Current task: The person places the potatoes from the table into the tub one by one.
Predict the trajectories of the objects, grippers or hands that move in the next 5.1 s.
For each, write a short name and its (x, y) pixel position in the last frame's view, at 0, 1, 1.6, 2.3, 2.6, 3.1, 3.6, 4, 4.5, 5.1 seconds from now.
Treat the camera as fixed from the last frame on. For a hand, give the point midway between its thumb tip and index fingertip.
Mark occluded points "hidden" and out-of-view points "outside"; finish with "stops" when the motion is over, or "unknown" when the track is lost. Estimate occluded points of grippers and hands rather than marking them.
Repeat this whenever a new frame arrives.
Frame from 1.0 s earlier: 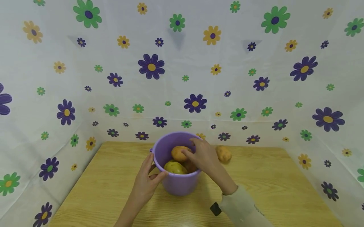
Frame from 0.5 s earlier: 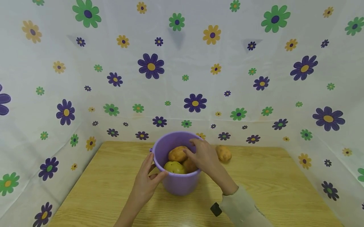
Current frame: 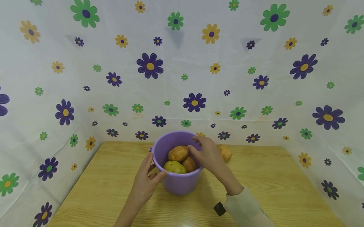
right hand: (191, 142) (215, 138) (234, 139) (236, 144) (233, 149) (229, 153) (227, 152) (225, 151) stops

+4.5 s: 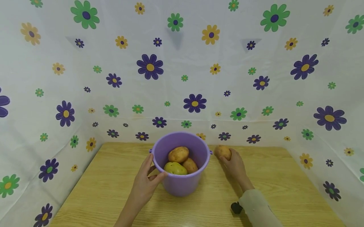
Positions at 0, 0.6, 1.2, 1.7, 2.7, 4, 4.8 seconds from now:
tan oval potato: (223, 153) (224, 153) (226, 152) (230, 148) (237, 137) (230, 134) (205, 142)
right hand: (225, 152) (225, 152) (227, 151) (231, 148) (238, 137) (231, 135) (207, 142)

